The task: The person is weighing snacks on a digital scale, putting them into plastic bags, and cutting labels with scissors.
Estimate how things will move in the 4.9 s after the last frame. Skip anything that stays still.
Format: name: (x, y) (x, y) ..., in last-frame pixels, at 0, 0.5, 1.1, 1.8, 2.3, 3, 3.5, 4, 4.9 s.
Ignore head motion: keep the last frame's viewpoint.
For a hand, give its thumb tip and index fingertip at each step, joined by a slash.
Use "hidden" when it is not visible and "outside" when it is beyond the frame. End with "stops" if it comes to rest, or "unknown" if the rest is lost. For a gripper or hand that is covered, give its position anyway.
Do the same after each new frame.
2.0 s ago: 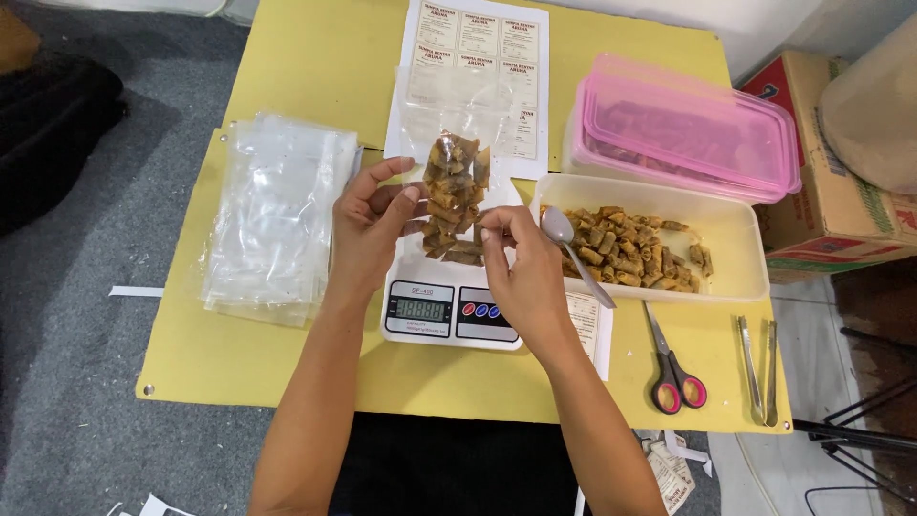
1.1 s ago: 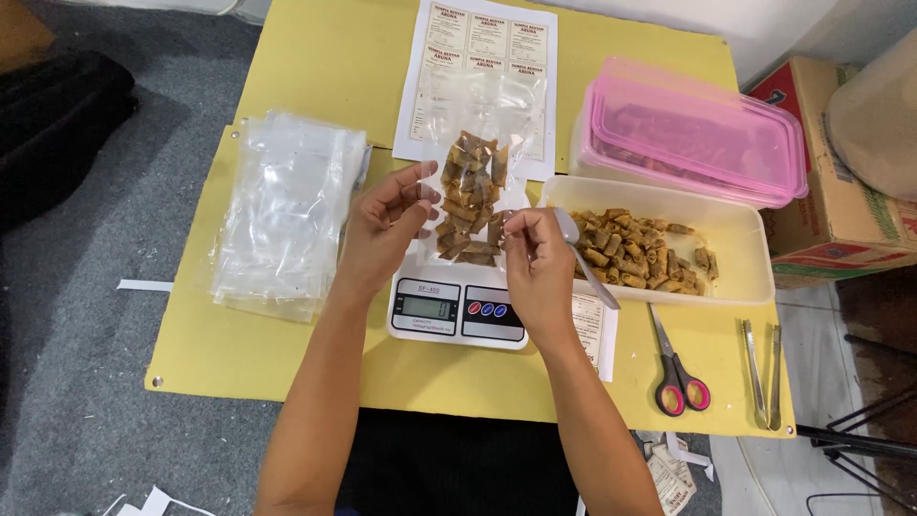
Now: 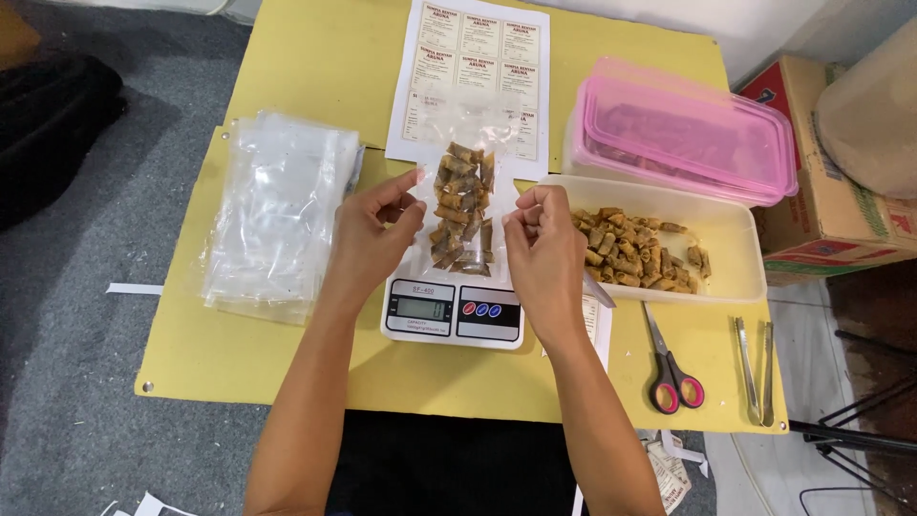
clear plastic bag of snacks: (463, 189) (462, 197) (461, 204) (459, 214) stops
right hand: (516, 222)/(522, 210) (514, 222)/(519, 206) (509, 226)/(512, 207) (505, 229)/(505, 211) (501, 230)/(502, 215) (503, 220)/(509, 211) (503, 217)/(508, 212) (499, 215)/(502, 212) (508, 229)/(515, 229)

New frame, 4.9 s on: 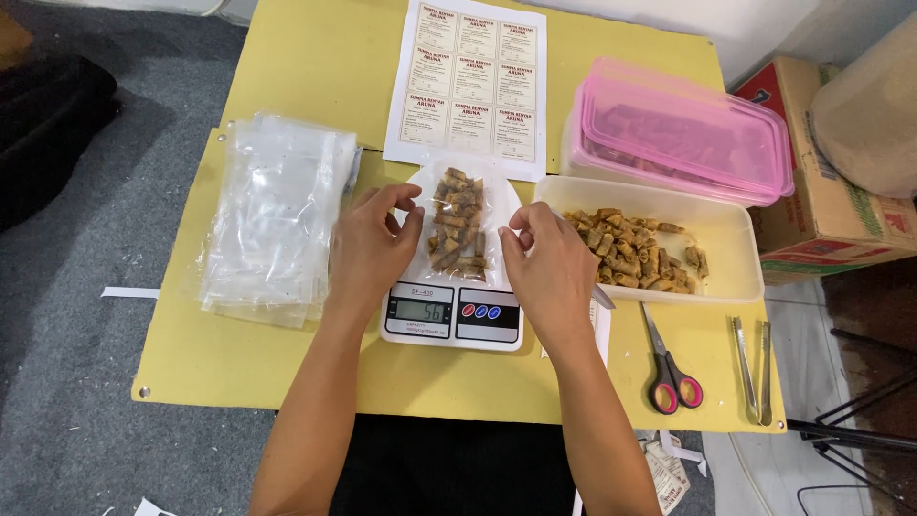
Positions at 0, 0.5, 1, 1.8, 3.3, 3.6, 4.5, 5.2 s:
clear plastic bag of snacks: (458, 215) (461, 215) (460, 215) (460, 215) (460, 215) (460, 216) (490, 176) (552, 147)
left hand: (415, 212)/(418, 193) (412, 222)/(420, 209) (412, 211)/(419, 198) (419, 208)/(423, 198) (422, 203)/(413, 205) (425, 206)/(416, 211) (421, 181)/(434, 189) (447, 174)/(471, 148)
right hand: (507, 232)/(515, 231) (507, 231)/(514, 232) (508, 230)/(515, 233) (508, 229)/(513, 230) (499, 221)/(509, 214) (499, 222)/(508, 215) (513, 220)/(531, 181) (559, 206)/(548, 193)

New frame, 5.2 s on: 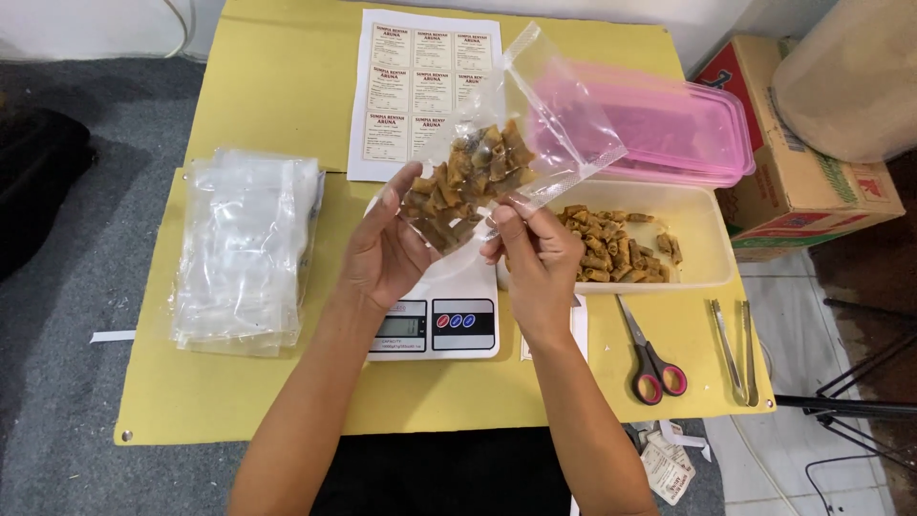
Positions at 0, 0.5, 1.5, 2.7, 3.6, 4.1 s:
clear plastic bag of snacks: (490, 155) (444, 156) (445, 199) (454, 214) (465, 231) (457, 223)
metal spoon: (538, 285) (538, 285) (642, 194) (649, 199) (568, 198) (648, 208)
left hand: (394, 191)/(419, 162) (377, 181)/(387, 166) (385, 177)/(405, 182) (414, 208)/(413, 192) (437, 232)/(437, 207) (429, 229)/(428, 208)
right hand: (506, 211)/(496, 199) (559, 250)/(573, 225) (731, 216)/(715, 204) (753, 204)/(746, 194) (671, 199)/(660, 187) (761, 185)/(741, 179)

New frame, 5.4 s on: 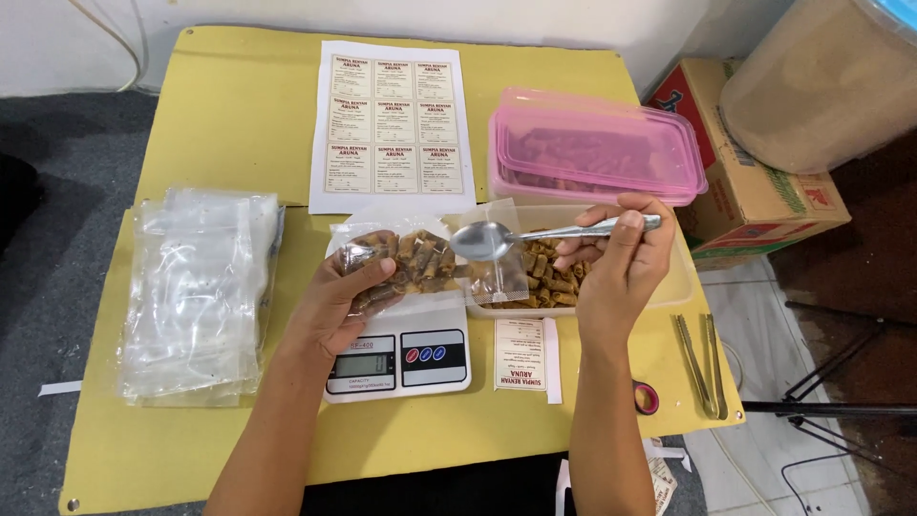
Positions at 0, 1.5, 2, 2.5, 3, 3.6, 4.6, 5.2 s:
metal spoon: (547, 234) (555, 243) (557, 243) (557, 242) (558, 244) (599, 237) (577, 235) (562, 253)
left hand: (396, 264)/(390, 239) (387, 262)/(387, 232) (395, 264)/(359, 222) (441, 319)/(427, 222) (424, 297)/(432, 226) (404, 290)/(414, 225) (418, 296)/(418, 227) (419, 297)/(421, 229)
right hand: (643, 217)/(628, 202) (604, 217)/(591, 207) (606, 217)/(592, 208) (602, 217)/(590, 207) (605, 216)/(591, 209) (677, 215)/(670, 203) (656, 232)/(656, 213) (644, 238)/(639, 220)

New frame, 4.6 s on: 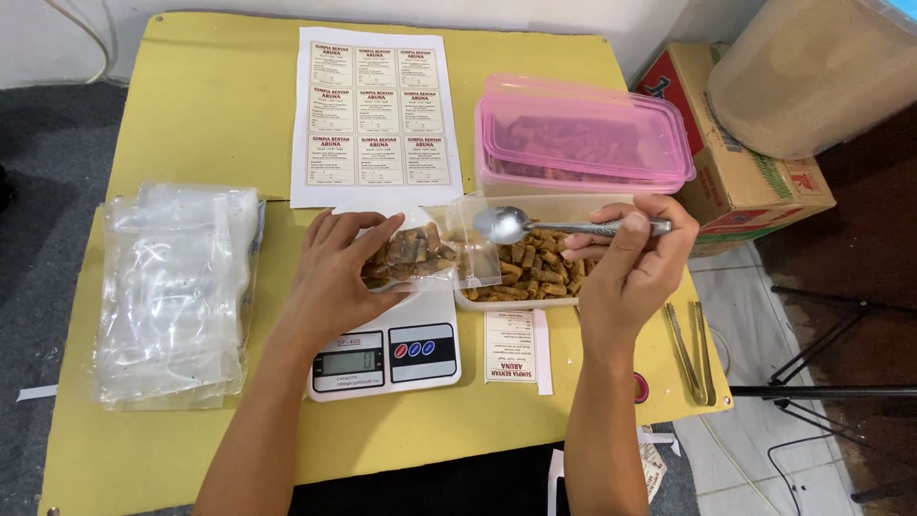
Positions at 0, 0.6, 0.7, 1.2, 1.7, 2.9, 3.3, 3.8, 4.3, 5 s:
metal spoon: (566, 225) (551, 243) (544, 242) (542, 235) (582, 228) (582, 230) (581, 226) (574, 228) (547, 231) (551, 229)
left hand: (406, 290)/(403, 219) (407, 290)/(406, 221) (408, 290)/(405, 221) (409, 291)/(406, 220) (389, 283)/(389, 214) (386, 283)/(382, 212) (391, 283)/(387, 214) (393, 285)/(391, 215) stops
right hand: (646, 220)/(646, 200) (634, 226)/(629, 208) (620, 228)/(616, 210) (624, 218)/(618, 202) (677, 215)/(673, 198) (663, 209)/(656, 197) (667, 203)/(658, 191) (652, 203)/(642, 189) (624, 208)/(614, 195) (646, 210)/(636, 197)

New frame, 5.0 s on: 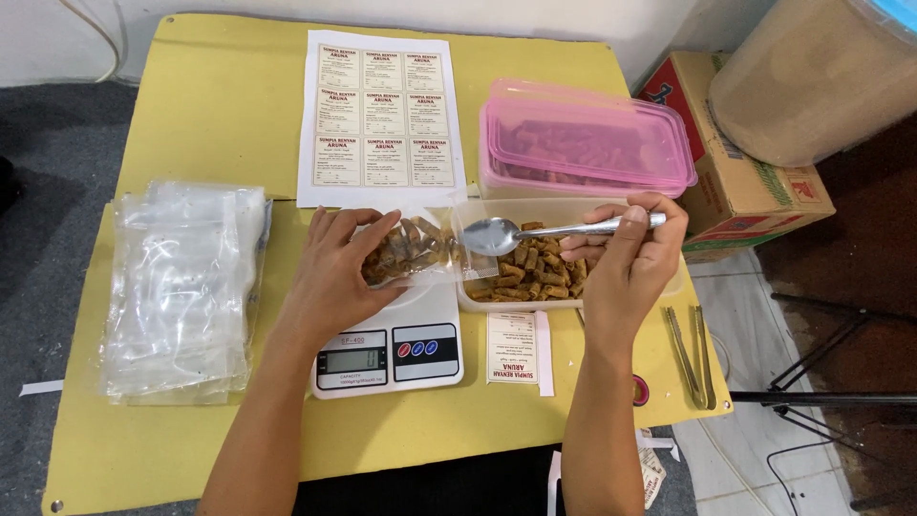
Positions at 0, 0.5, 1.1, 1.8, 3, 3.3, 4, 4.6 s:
clear plastic bag of snacks: (415, 248) (415, 248) (417, 247) (412, 240) (379, 217) (352, 214) (372, 237) (375, 246)
metal spoon: (556, 231) (553, 228) (539, 233) (560, 253) (505, 281) stops
left hand: (401, 285)/(401, 215) (399, 283)/(397, 216) (405, 283)/(401, 218) (393, 277)/(383, 206) (414, 271)/(333, 192) (415, 282)/(301, 195) (336, 260)/(332, 232) (338, 261)/(337, 238)
right hand: (650, 213)/(640, 200) (647, 215)/(640, 202) (617, 225)/(612, 214) (607, 247)/(609, 248) (376, 327)/(388, 279) (373, 317)/(376, 287) (426, 287)/(426, 255) (421, 288)/(423, 279)

